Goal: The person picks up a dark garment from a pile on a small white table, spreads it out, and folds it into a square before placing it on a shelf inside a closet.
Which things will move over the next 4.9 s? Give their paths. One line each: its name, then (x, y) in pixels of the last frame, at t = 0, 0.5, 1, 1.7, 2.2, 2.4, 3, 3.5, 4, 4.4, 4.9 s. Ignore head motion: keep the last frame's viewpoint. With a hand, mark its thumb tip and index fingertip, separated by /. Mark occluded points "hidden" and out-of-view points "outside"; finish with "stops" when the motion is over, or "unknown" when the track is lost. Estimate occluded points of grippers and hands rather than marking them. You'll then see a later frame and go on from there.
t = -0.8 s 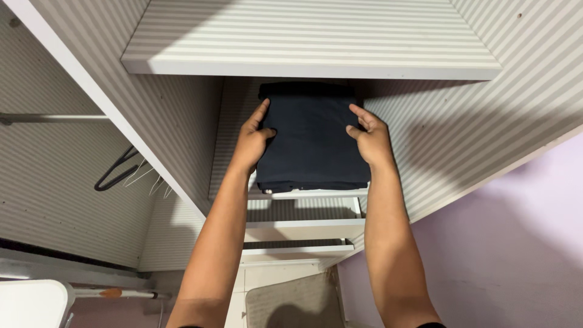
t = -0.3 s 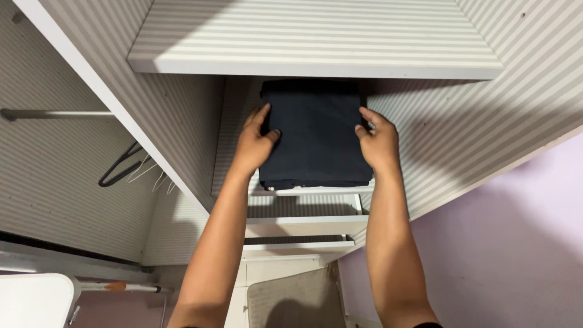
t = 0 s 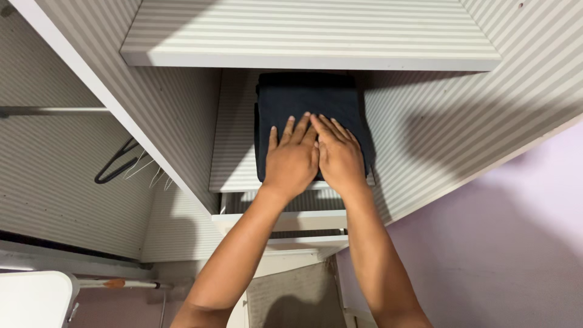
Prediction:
left hand: (320, 142)/(316, 118) (319, 122)/(316, 91) (305, 133)/(280, 109) (258, 195)/(263, 167) (227, 296)/(221, 270) outside/(188, 323) outside outside outside outside outside
right hand: (322, 137)/(320, 116) (319, 107)/(319, 85) (326, 123)/(340, 107) (350, 195)/(359, 157) (308, 280)/(317, 248) (273, 326)/(274, 296) outside outside outside outside outside

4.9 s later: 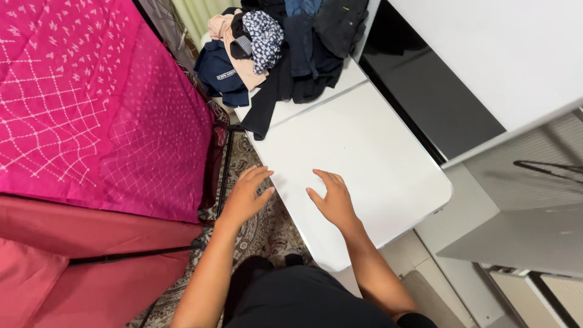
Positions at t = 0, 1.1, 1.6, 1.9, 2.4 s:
left hand: (272, 191)/(271, 172) (253, 42)/(258, 27) (271, 17)/(276, 4) (285, 6)/outside (295, 6)/outside
right hand: (308, 190)/(314, 171) (293, 60)/(306, 49) (304, 18)/(315, 6) outside outside

